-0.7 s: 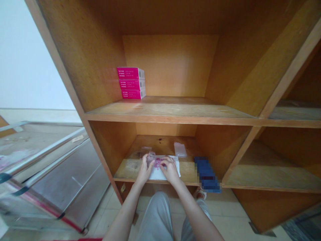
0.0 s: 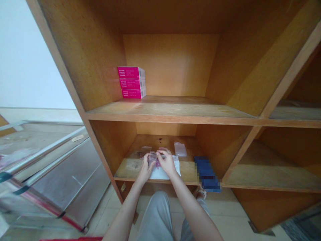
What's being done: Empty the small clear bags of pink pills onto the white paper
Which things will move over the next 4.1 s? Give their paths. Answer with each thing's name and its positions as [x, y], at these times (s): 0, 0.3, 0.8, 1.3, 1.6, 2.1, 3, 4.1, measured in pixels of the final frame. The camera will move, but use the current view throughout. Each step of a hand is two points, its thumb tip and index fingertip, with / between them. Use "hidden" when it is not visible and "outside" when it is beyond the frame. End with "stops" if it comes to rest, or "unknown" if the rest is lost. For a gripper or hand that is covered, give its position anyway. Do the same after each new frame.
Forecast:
right hand: [159, 154]/[157, 152] [160, 165]/[159, 165] [160, 168]/[158, 168] [157, 153]/[156, 152] [163, 156]/[161, 154] [165, 167]/[165, 168] [166, 160]/[165, 161] [167, 165]/[167, 166]

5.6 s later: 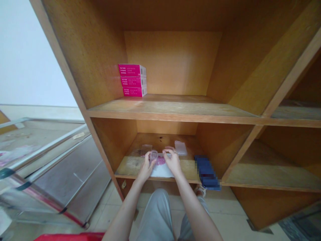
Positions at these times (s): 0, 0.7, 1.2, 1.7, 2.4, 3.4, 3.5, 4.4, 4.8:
right hand: [164, 152]/[162, 152] [167, 163]/[165, 163] [160, 150]/[158, 150] [169, 160]/[167, 161] [169, 160]/[167, 160] [170, 161]/[168, 160] [170, 162]/[168, 161] [157, 158]/[155, 157] [162, 158]/[160, 159]

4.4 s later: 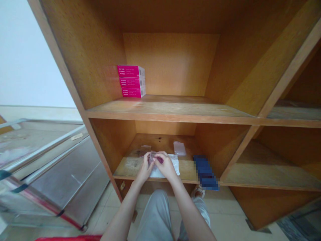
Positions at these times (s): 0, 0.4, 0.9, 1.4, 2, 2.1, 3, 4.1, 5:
small clear zip bag with pink pills: [152, 158] [154, 161] [159, 165] [160, 166] [160, 166] [160, 166] [160, 169] [161, 169] [161, 165]
left hand: [154, 161]/[152, 153] [158, 163]/[152, 154] [155, 158]/[157, 157] [156, 158]/[157, 158] [155, 160]/[154, 160] [155, 160]/[154, 160] [159, 162]/[159, 162] [160, 162]/[160, 163] [155, 159]/[157, 160]
right hand: [156, 159]/[154, 157] [161, 158]/[159, 160] [165, 158]/[163, 157] [166, 158]/[165, 160] [166, 158]/[165, 162] [166, 158]/[165, 162] [164, 162]/[164, 162] [164, 162]/[163, 162] [167, 159]/[164, 160]

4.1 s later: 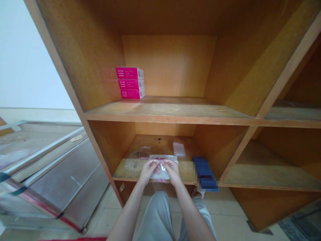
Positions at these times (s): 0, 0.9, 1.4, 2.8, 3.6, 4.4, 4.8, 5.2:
small clear zip bag with pink pills: [160, 170] [160, 166] [163, 161] [147, 152] stops
small empty clear zip bag: [179, 149] [179, 149] [179, 149] [179, 149] [179, 149] [178, 146] [178, 146] [182, 140]
left hand: [159, 163]/[159, 164] [155, 160]/[157, 161] [157, 161]/[156, 161] [142, 151]/[142, 153] [141, 152]/[142, 151] [141, 153]/[141, 152] [141, 152]/[141, 151] [144, 148]/[144, 146]
right hand: [163, 163]/[162, 163] [166, 160]/[163, 161] [169, 158]/[166, 158] [169, 158]/[166, 157] [172, 154]/[172, 151] [175, 151]/[178, 144] [177, 150]/[178, 149] [183, 144]/[181, 143]

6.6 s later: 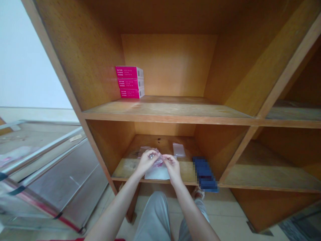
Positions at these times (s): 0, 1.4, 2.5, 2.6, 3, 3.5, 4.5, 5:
left hand: [159, 155]/[159, 156] [157, 158]/[158, 161] [157, 160]/[156, 162] [157, 160]/[156, 163] [157, 161]/[156, 162] [157, 161]/[156, 163] [154, 159]/[154, 161] [155, 158]/[156, 158]
right hand: [164, 158]/[163, 157] [160, 158]/[158, 159] [161, 161]/[159, 161] [161, 161]/[159, 161] [161, 161]/[159, 162] [161, 161]/[159, 162] [163, 157]/[161, 156] [157, 159]/[154, 153]

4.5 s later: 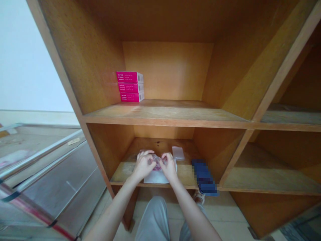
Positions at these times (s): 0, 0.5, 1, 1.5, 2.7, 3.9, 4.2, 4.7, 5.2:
small empty clear zip bag: [157, 163] [156, 163] [155, 163] [155, 164] [148, 161] [152, 163] stops
left hand: [154, 162]/[153, 165] [155, 162]/[156, 161] [156, 168]/[157, 156] [158, 169]/[159, 158] [149, 163]/[146, 156] [154, 167]/[151, 159] stops
right hand: [162, 160]/[160, 159] [156, 162]/[154, 157] [155, 164]/[155, 160] [156, 166]/[157, 166] [165, 161]/[163, 158] [165, 162]/[163, 163] [165, 162]/[164, 163] [166, 162]/[164, 162] [167, 159]/[166, 159]

